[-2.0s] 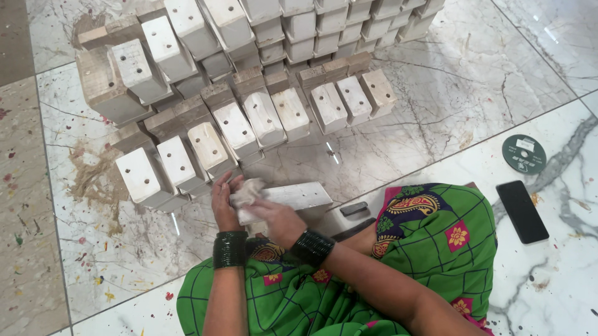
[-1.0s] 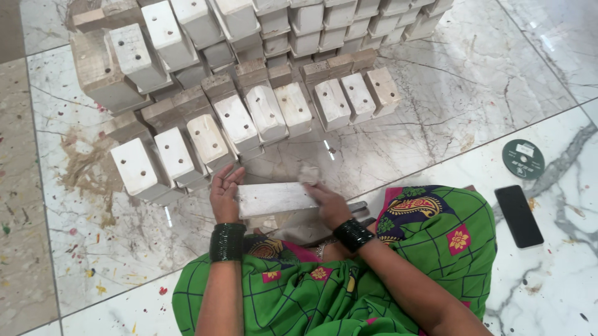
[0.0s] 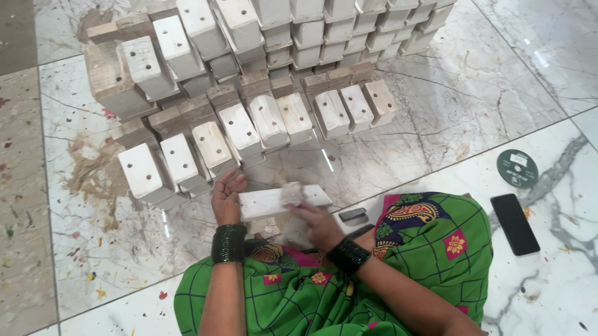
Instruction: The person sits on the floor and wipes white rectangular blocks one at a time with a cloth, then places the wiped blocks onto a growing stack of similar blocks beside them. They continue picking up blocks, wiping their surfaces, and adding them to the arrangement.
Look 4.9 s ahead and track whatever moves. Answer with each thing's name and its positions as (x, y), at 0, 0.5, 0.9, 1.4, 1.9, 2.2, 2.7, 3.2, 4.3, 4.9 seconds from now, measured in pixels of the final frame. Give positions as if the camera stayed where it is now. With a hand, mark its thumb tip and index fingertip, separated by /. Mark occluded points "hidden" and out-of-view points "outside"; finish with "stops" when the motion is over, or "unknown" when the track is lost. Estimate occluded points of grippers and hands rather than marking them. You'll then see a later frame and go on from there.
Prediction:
small off-white cloth: (292, 193) (310, 179) (265, 193) (319, 178) (301, 180) (301, 177) (343, 181) (293, 193) (310, 185) (321, 193)
left hand: (236, 197)/(233, 172) (238, 198)/(235, 174) (248, 185)/(258, 182) (252, 192)/(248, 174) (251, 192)/(248, 178) (256, 190)/(253, 175) (254, 197)/(254, 174) (250, 206)/(246, 171) (253, 186)/(256, 174) (252, 182)/(257, 173)
right hand: (307, 223)/(290, 206) (326, 195)/(315, 180) (282, 215)/(271, 206) (327, 191)/(319, 181) (313, 197)/(306, 184) (314, 197)/(307, 182) (352, 183)/(345, 171) (306, 209)/(299, 201) (317, 198)/(309, 189) (326, 197)/(319, 191)

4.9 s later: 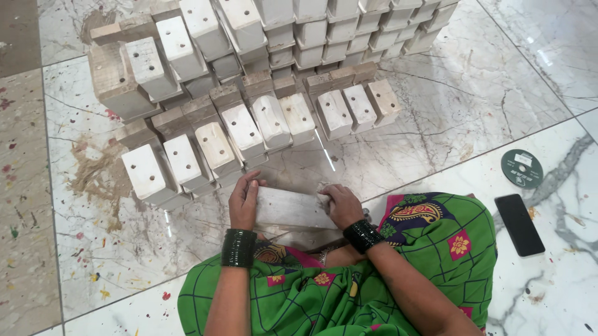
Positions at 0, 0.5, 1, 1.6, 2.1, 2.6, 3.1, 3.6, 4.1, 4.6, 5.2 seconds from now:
white wooden block with drilled holes: (292, 209) (286, 210) (278, 211) (286, 209) (287, 209) (274, 211) (279, 209) (288, 207) (281, 204) stops
small off-white cloth: (323, 193) (300, 189) (281, 192) (297, 182) (311, 192) (283, 193) (290, 195) (324, 192) (320, 194) (304, 194) (339, 195)
left hand: (255, 182)/(259, 173) (259, 190)/(258, 175) (254, 186)/(257, 174) (247, 181)/(258, 172) (244, 179)/(258, 170) (241, 182)/(255, 174) (246, 181)/(257, 172) (248, 186)/(250, 172) (241, 195)/(242, 178) (236, 201)/(237, 179) (232, 193)/(238, 182)
right hand: (329, 197)/(321, 191) (302, 206)/(298, 198) (291, 214)/(279, 208) (305, 196)/(297, 191) (312, 205)/(310, 198) (284, 218)/(279, 209) (302, 217)/(288, 210) (327, 205)/(319, 195) (328, 211)/(316, 201) (312, 212)/(300, 201) (341, 201)/(337, 185)

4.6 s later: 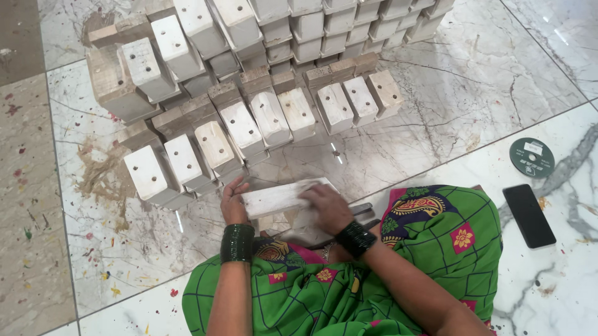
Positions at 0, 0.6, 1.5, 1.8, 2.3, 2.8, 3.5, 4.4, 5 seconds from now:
white wooden block with drilled holes: (283, 199) (287, 199) (286, 196) (287, 196) (290, 196) (348, 150) (412, 141) (413, 123) (425, 137)
small off-white cloth: (307, 189) (343, 189) (331, 205) (330, 206) hidden hidden (435, 157) (437, 146) (438, 139)
left hand: (241, 197)/(241, 176) (236, 190)/(242, 179) (242, 180)/(246, 171) (247, 187)/(247, 171) (250, 185)/(249, 171) (281, 192)/(266, 177) (296, 226)/(257, 196) (293, 229)/(244, 199) (297, 228)/(247, 199)
right hand: (316, 207)/(304, 196) (345, 195)/(341, 179) (320, 213)/(321, 185) (323, 211)/(321, 184) (297, 203)/(299, 185) (368, 148)/(370, 138) (424, 132)/(437, 128) (379, 150)/(389, 125) (431, 139)/(437, 121)

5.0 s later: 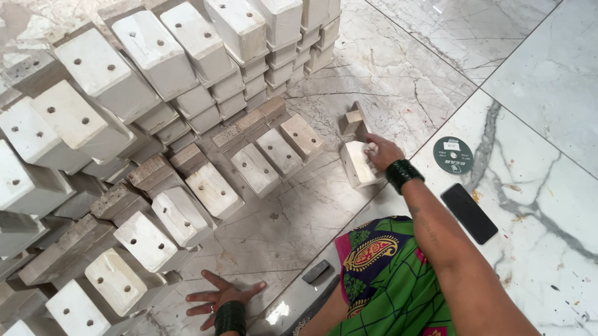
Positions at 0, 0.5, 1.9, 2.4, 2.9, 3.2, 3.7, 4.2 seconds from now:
white wooden block with drilled holes: (358, 151) (357, 141) (347, 139) stops
small off-white cloth: (370, 148) hidden (340, 144) (341, 153) (342, 152) (342, 152) (343, 151) hidden
beige wooden block with drilled holes: (301, 135) (301, 135) (301, 135) (301, 135) (301, 135) (301, 135) (306, 137) (318, 164)
right hand: (364, 151)/(364, 132) (348, 160)/(343, 140) (310, 152)/(297, 135) (314, 157)/(303, 137) (342, 149)/(332, 131) (331, 148)/(318, 131) (317, 163)/(302, 140) (321, 195)/(300, 167)

